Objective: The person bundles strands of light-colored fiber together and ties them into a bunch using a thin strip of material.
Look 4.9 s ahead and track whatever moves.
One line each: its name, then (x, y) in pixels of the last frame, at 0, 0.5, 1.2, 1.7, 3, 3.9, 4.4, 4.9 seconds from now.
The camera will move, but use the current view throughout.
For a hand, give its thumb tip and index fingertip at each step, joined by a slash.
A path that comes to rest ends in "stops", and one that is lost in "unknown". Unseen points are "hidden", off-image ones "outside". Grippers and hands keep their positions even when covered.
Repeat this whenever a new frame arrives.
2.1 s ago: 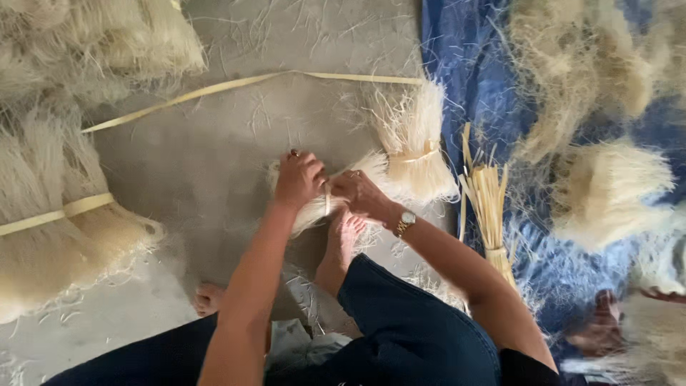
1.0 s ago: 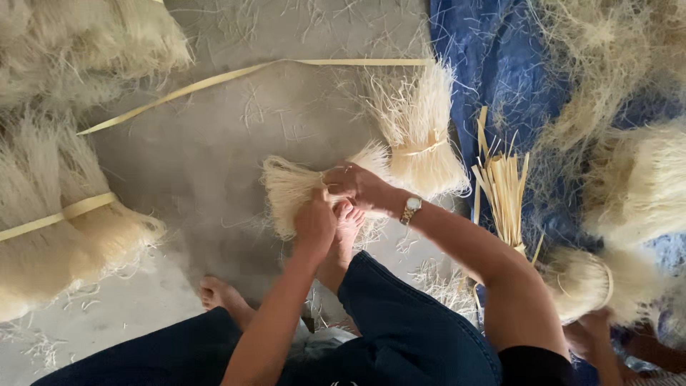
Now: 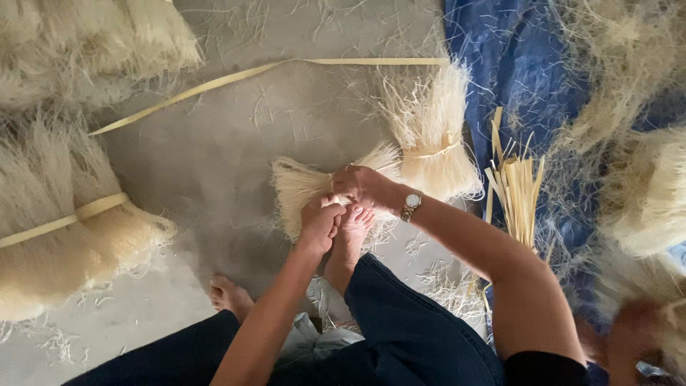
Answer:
long tied bundle of pale fiber: (333, 193) (333, 191) (334, 190) (333, 192) (333, 195) (265, 200) (249, 261) (279, 179)
left hand: (343, 213)/(335, 203) (322, 202)/(322, 205) (329, 197)/(325, 199) (332, 199)/(327, 199) (320, 188)/(317, 181) (292, 283)/(255, 191) (275, 314)/(241, 225) (274, 195)/(257, 152)
right hand: (333, 197)/(336, 200) (328, 195)/(328, 195) (328, 197)/(332, 200) (325, 222)/(333, 198) (335, 186)/(338, 186) (281, 294)/(288, 215) (274, 347)/(286, 254) (308, 235)/(320, 178)

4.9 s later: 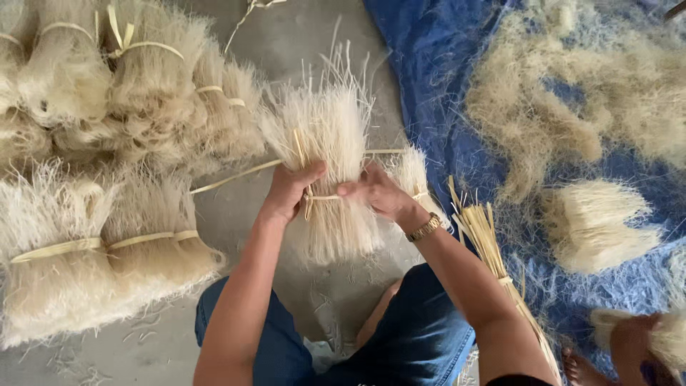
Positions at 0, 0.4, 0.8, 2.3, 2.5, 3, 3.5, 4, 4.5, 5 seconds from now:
long tied bundle of pale fiber: (326, 172) (265, 120) (252, 121) (257, 130) (239, 130) (277, 133) (261, 143) (255, 142) (278, 173) (287, 162)
left hand: (325, 173)/(314, 164) (312, 166)/(302, 144) (288, 162)/(280, 150) (293, 170)/(279, 153) (277, 164)/(269, 155) (309, 168)/(294, 153) (288, 174)/(279, 167) (285, 176)/(271, 166) (301, 203)/(288, 171) (283, 237)/(283, 185)
right hand: (340, 198)/(345, 177) (313, 186)/(305, 139) (325, 204)/(328, 185) (359, 160)/(351, 154) (346, 174)/(359, 141) (354, 180)/(356, 176) (362, 188)/(357, 158) (354, 178)/(353, 185) (283, 244)/(276, 190) (298, 219)/(289, 197)

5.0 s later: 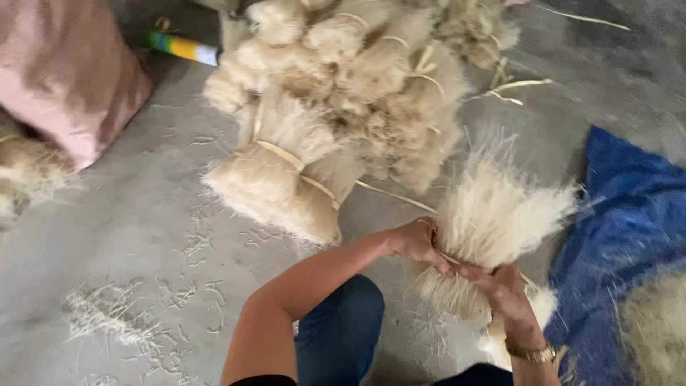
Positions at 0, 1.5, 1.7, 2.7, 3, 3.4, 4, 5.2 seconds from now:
long tied bundle of pale fiber: (488, 231) outside outside hidden hidden hidden hidden hidden
short tied bundle of pale fiber: (519, 325) (519, 325) (519, 325) (519, 325) (519, 325) (503, 311) (464, 295) (467, 296)
left hand: (454, 279)/(463, 240) (205, 117)/(195, 103) (227, 154)/(224, 142) (367, 210)/(373, 189) (442, 302)/(434, 294) (496, 330)/(474, 297) (439, 307)/(464, 270) (446, 301)/(462, 281)
right hand: (459, 274)/(458, 251) (278, 21)/(285, 16) outside (548, 281)/(551, 277) (539, 368)/(544, 367) (500, 324)/(501, 336) (446, 315)/(454, 312) (466, 308)/(465, 312)

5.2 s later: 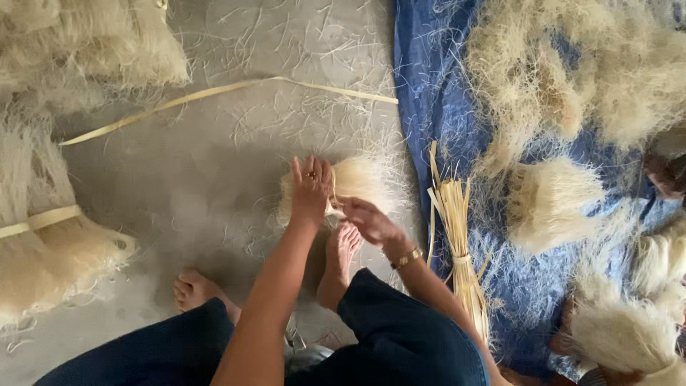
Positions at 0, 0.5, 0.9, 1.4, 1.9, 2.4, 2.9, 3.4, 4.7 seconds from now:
short tied bundle of pale fiber: (338, 189) (337, 190) (339, 187) (337, 191) (336, 189) (334, 182) (327, 193) (323, 203) (328, 197)
left hand: (323, 199)/(326, 167) (319, 213)/(326, 171) (314, 221)/(326, 172) (315, 213)/(327, 173) (315, 206)/(327, 171) (329, 216)/(312, 197) (347, 246)/(343, 246) (324, 211)/(325, 183) (349, 207)/(344, 195)
right hand: (343, 211)/(345, 214) (338, 212)/(342, 204) (347, 204)/(343, 204) (331, 214)/(333, 211) (342, 211)/(343, 214) (351, 202)/(353, 205) (341, 182)/(338, 183) (346, 195)/(348, 197) (342, 169)/(343, 179)

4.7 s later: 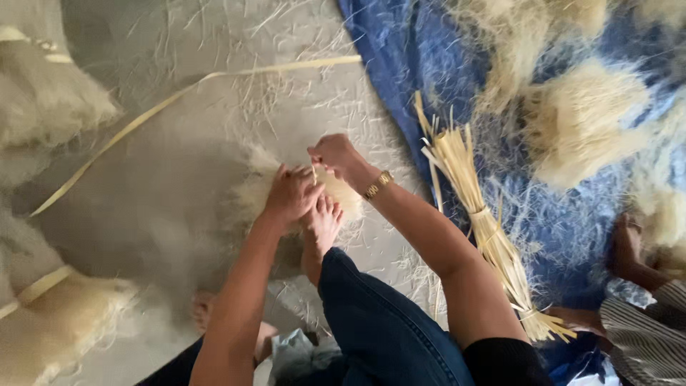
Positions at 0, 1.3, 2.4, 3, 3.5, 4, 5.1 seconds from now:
short tied bundle of pale fiber: (303, 193) (289, 209) (296, 165) (287, 139) (272, 121) (275, 114) (296, 136)
left hand: (328, 197)/(322, 185) (284, 229)/(256, 235) (243, 143)/(254, 125) (295, 147)/(254, 152) (356, 211)/(338, 181) (299, 153)/(231, 112) (287, 160)/(283, 163)
right hand: (311, 157)/(316, 167) (292, 194)/(299, 200) (375, 193)/(364, 205) (303, 139)/(310, 152) (292, 139)/(311, 154) (294, 133)/(308, 139) (324, 129)/(321, 146)

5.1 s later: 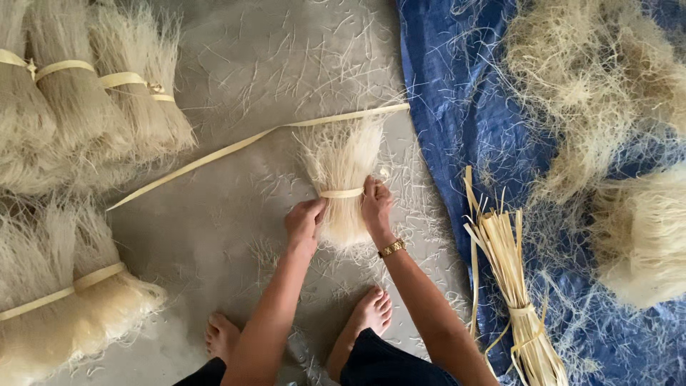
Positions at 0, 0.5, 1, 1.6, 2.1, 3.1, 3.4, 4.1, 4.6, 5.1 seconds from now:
short tied bundle of pale fiber: (342, 182) (338, 185) (337, 200) (339, 251) (334, 240) (339, 236) (342, 234) (334, 235) (335, 233) (339, 239)
left hand: (328, 204)/(324, 205) (346, 213)/(328, 199) (355, 200)/(345, 189) (360, 280)/(349, 273) (342, 247)/(352, 239) (363, 242)/(360, 234) (364, 232)/(363, 231) (363, 238)/(357, 239) stops
right hand: (370, 180)/(364, 196) (363, 184)/(358, 203) (384, 185)/(376, 197) (334, 222)/(349, 228) (357, 212)/(366, 227) (358, 221)/(366, 229) (362, 215)/(375, 229) (365, 232)/(363, 233) (362, 235)/(361, 234) (375, 229)/(368, 229)

